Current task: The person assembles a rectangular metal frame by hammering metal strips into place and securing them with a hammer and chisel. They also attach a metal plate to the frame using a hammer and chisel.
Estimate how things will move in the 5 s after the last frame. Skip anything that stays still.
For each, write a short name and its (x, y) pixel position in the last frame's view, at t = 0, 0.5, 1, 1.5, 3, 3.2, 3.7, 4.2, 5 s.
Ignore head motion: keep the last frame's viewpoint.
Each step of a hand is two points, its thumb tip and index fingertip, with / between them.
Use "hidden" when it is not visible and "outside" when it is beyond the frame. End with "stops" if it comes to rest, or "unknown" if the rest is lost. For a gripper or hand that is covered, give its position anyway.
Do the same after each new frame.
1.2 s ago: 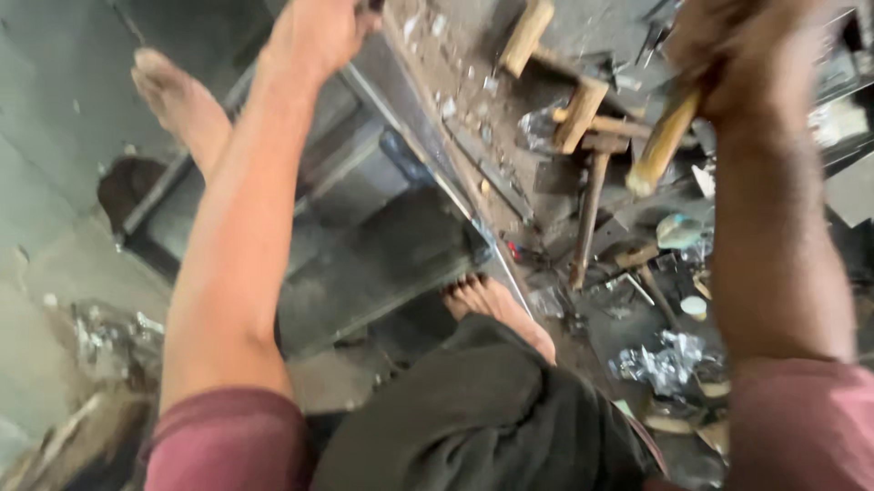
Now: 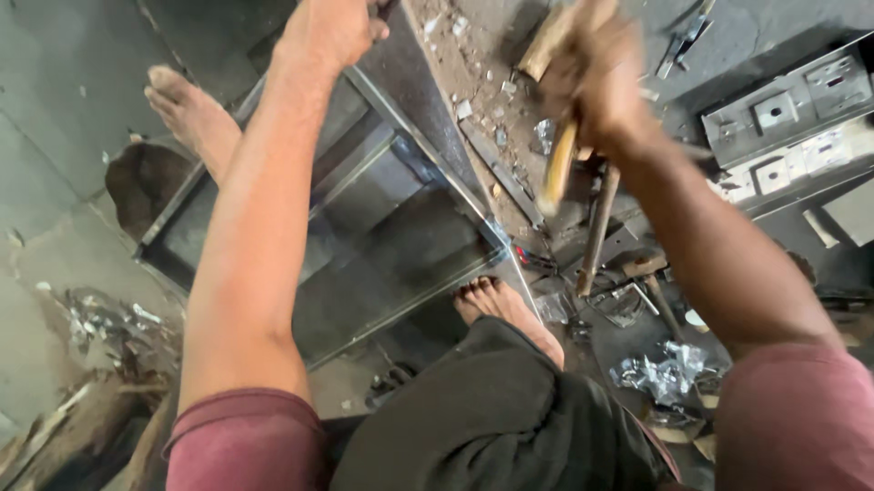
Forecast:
rectangular steel panel frame: (328, 205) (328, 205) (328, 205) (328, 205) (182, 153) (276, 160) (304, 150) (267, 158) (269, 163)
hammer with yellow bamboo handle: (574, 109) (598, 78) (573, 42) (308, 130) (636, 134) (605, 207) (598, 201) (681, 140) (593, 191)
thin steel chisel: hidden hidden hidden (321, 289) hidden (140, 13) (229, 10) (212, 52) (361, 193)
flat rectangular steel block: hidden hidden hidden hidden hidden hidden hidden (602, 173) (423, 188)
right hand: (559, 39)/(557, 69) (578, 60)/(590, 73) (542, 65)/(567, 61) (334, 126)/(326, 124) (607, 161)/(635, 155) (579, 218)/(603, 204) (574, 219)/(594, 200) (617, 185)/(649, 164) (560, 202)/(571, 195)

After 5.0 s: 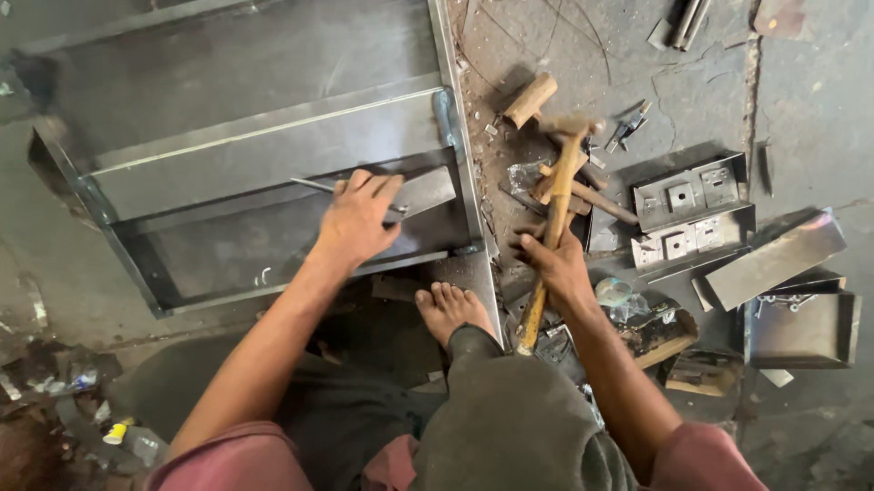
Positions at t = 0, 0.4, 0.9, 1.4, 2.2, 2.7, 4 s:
hammer with yellow bamboo handle: (553, 232) (564, 246) (555, 242) (553, 158) (590, 165) (601, 140) (560, 222)
thin steel chisel: (341, 192) (351, 189) (357, 185) (321, 194) (323, 121) hidden (485, 103)
left hand: (397, 223)/(397, 182) (407, 211)/(402, 173) (419, 207)/(414, 168) (344, 179)/(346, 166) (315, 107)/(302, 85) unknown
right hand: (525, 237)/(533, 233) (541, 246)/(546, 242) (530, 244)/(537, 242) (523, 161)/(537, 164) (569, 181)/(575, 183) (581, 147)/(597, 149) (547, 229)/(559, 227)

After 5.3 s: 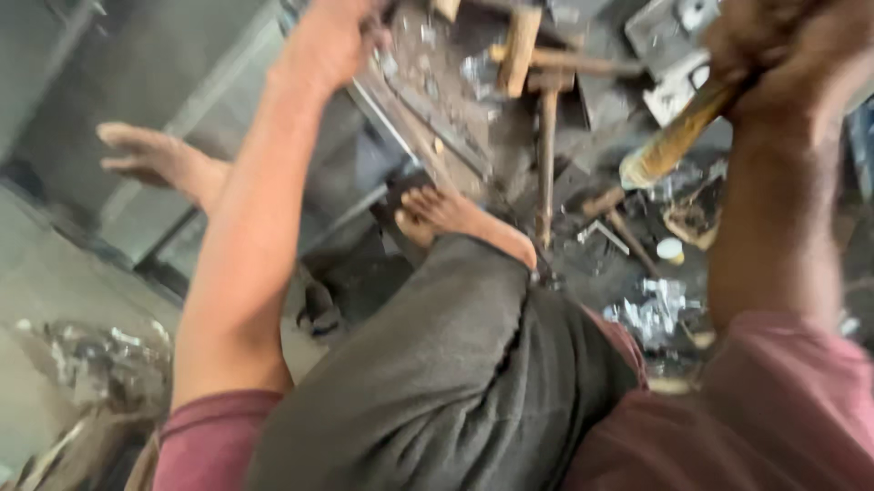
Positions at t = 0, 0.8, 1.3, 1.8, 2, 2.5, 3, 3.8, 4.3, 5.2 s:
rectangular steel panel frame: (205, 116) (205, 116) (205, 116) (205, 116) (205, 116) (205, 116) (205, 116) (205, 116) (205, 116) (198, 167)
hammer with yellow bamboo handle: (724, 85) (649, 73) (666, 29) outside (555, 77) (541, 71) (530, 102) (507, 139) (488, 197) (488, 197)
thin steel chisel: hidden outside (390, 1) (387, 6) (377, 12) (383, 10) hidden hidden hidden hidden
flat rectangular steel block: hidden hidden hidden hidden hidden hidden hidden (324, 121) (318, 157) hidden
left hand: (385, 31)/(383, 11) (377, 33)/outside (377, 38)/(376, 9) (373, 43)/(374, 11) (370, 49)/(372, 14) (373, 48)/(373, 13) outside (341, 142)/(305, 102) (323, 171)/(304, 180) (274, 244)/(268, 238)
right hand: outside (681, 11)/(656, 29) unknown

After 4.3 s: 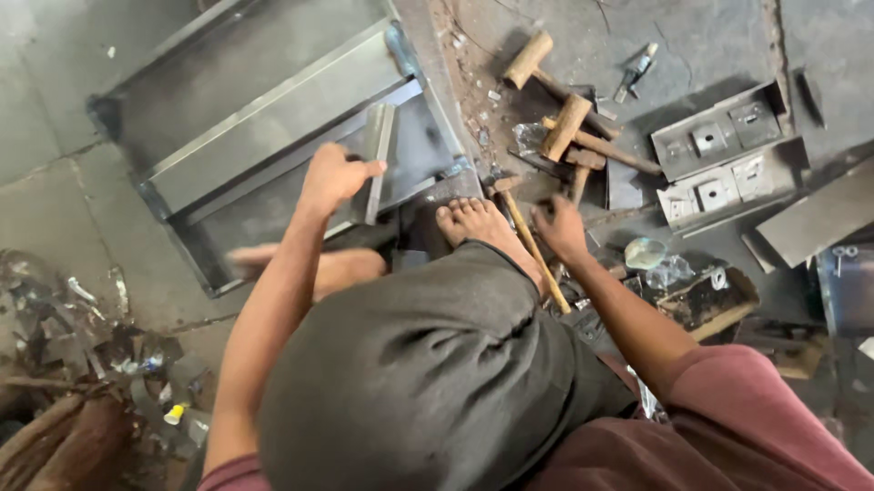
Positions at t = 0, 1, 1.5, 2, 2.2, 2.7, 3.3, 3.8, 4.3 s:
rectangular steel panel frame: (273, 120) (275, 130) (269, 100) (261, 60) (257, 41) (288, 24) stops
flat rectangular steel block: (374, 161) hidden hidden hidden hidden (519, 261) stops
small dark metal strip: hidden hidden hidden hidden hidden hidden hidden (538, 184) (462, 126)
left hand: (383, 166)/(361, 171) (309, 218)/(307, 211) unknown
right hand: (526, 206)/(536, 196) (489, 202)/(486, 198) (448, 327)/(448, 332) (454, 276)/(453, 278) (479, 226)/(479, 232) (615, 234)/(623, 240) (544, 207)/(552, 208) (549, 203)/(555, 190) (482, 161)/(486, 144)

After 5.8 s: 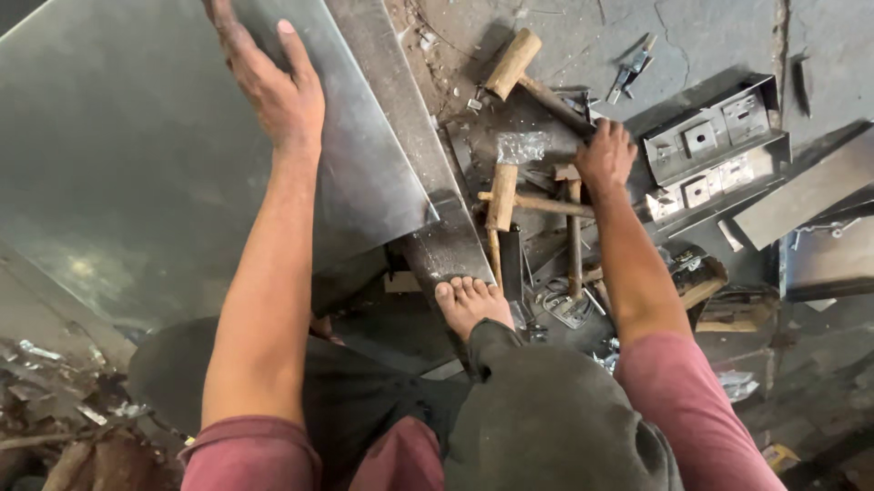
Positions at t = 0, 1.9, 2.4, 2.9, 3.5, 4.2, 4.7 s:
rectangular steel panel frame: (191, 136) (207, 154) (207, 154) (207, 154) (197, 142) (180, 138) (188, 145)
wooden mallet with light handle: (503, 196) (419, 1) outside (492, 55) (548, 120) (487, 135) (487, 135)
right hand: (573, 136)/(598, 112) (505, 138)/(514, 148) (558, 196)/(563, 212) (484, 183)/(504, 166) (541, 201)/(559, 185) (458, 169)/(472, 161) (538, 156)/(544, 143)

